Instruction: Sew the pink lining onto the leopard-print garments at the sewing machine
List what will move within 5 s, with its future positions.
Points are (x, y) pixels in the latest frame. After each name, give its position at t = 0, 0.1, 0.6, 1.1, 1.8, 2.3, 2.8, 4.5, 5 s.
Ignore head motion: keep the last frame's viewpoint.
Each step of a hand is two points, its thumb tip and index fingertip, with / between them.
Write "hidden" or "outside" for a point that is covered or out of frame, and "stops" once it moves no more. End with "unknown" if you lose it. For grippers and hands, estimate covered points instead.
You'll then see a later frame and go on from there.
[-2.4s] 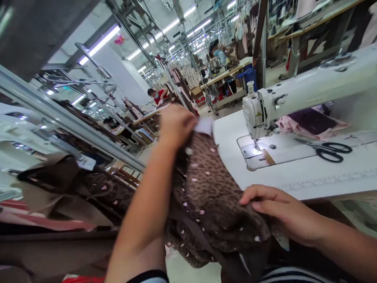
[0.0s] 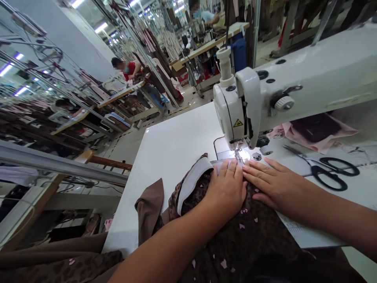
brown leopard-print garment: (227, 236) (228, 231) (231, 226) (230, 227) (226, 227) (225, 228) (225, 221) (196, 246) (196, 246)
left hand: (244, 182)/(240, 167) (243, 181)/(240, 167) (243, 179)/(240, 166) (242, 179)/(240, 168) (240, 178)/(240, 164) (242, 177)/(243, 169) (240, 174)/(241, 168) unknown

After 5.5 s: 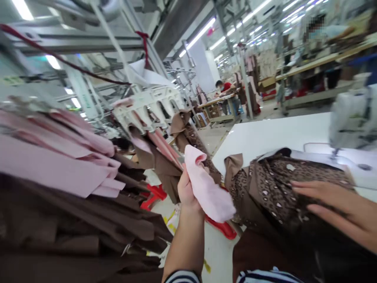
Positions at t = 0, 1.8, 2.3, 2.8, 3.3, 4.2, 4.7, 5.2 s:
brown leopard-print garment: (283, 197) (295, 182) (295, 182) (295, 182) (295, 182) (302, 173) (306, 170) (308, 166)
pink lining strip: (205, 189) (296, 214) (373, 213) (360, 204) (344, 204) (341, 194) (344, 192) (343, 184)
right hand: (306, 200)/(290, 189) (338, 160)/(325, 168) (345, 168)/(339, 151) (356, 178)/(328, 165) (349, 178)/(334, 184) (356, 166)/(332, 169) (356, 169)/(337, 170) (356, 172)/(340, 169)

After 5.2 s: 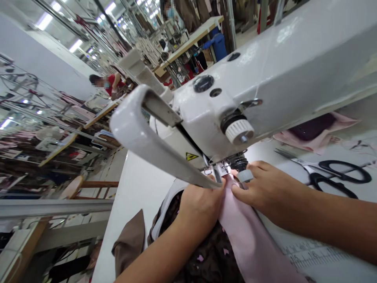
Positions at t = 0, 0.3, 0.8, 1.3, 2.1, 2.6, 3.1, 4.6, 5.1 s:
brown leopard-print garment: (205, 255) (209, 252) (211, 248) (209, 252) (209, 253) (207, 254) (205, 254) (191, 260) (191, 263)
pink lining strip: (250, 240) (251, 240) (252, 239) (250, 241) (250, 240) (248, 240) (251, 245) (243, 247) (245, 253)
left hand: (219, 183)/(222, 186) (218, 180)/(221, 180) (219, 182)/(219, 182) (222, 184)/(222, 190) (221, 184)/(232, 181) (224, 184)/(232, 182) (225, 190)/(233, 184) (222, 192)/(228, 187) (225, 195)/(229, 189)
right hand: (249, 191)/(238, 194) (248, 188)/(235, 187) (241, 190)/(242, 194) (245, 188)/(237, 190) (246, 189)/(237, 189) (247, 203)/(237, 198) (247, 206)/(231, 194) (246, 208)/(237, 206) (244, 218)/(240, 207)

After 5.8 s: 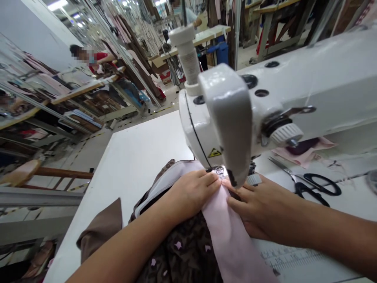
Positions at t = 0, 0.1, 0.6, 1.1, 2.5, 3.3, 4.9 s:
brown leopard-print garment: (180, 248) (179, 246) (181, 242) (182, 248) (160, 256) (175, 275) (175, 270)
pink lining strip: (231, 240) (230, 237) (231, 239) (233, 246) (240, 270) outside outside
left hand: (219, 186)/(221, 184) (218, 184)/(219, 183) (215, 181)/(214, 182) (215, 184)/(217, 183) (206, 247)/(220, 216) outside/(251, 273) (239, 266)/(251, 253)
right hand: (237, 216)/(232, 206) (236, 214)/(231, 206) (235, 217)/(230, 210) (235, 223)/(229, 210) outside outside unknown

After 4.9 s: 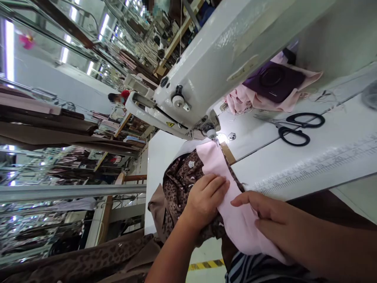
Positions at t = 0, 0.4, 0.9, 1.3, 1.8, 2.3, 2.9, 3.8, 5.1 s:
pink lining strip: (233, 206) (230, 201) (231, 203) (225, 196) (227, 196) (231, 194) (232, 192) stops
left hand: (224, 192)/(234, 185) (227, 195)/(233, 182) (227, 193)/(234, 185) (225, 188)/(231, 185) (230, 200)/(232, 186) (230, 200)/(236, 185) (229, 206)/(235, 192) (231, 203)/(242, 193) (228, 202)/(235, 192)

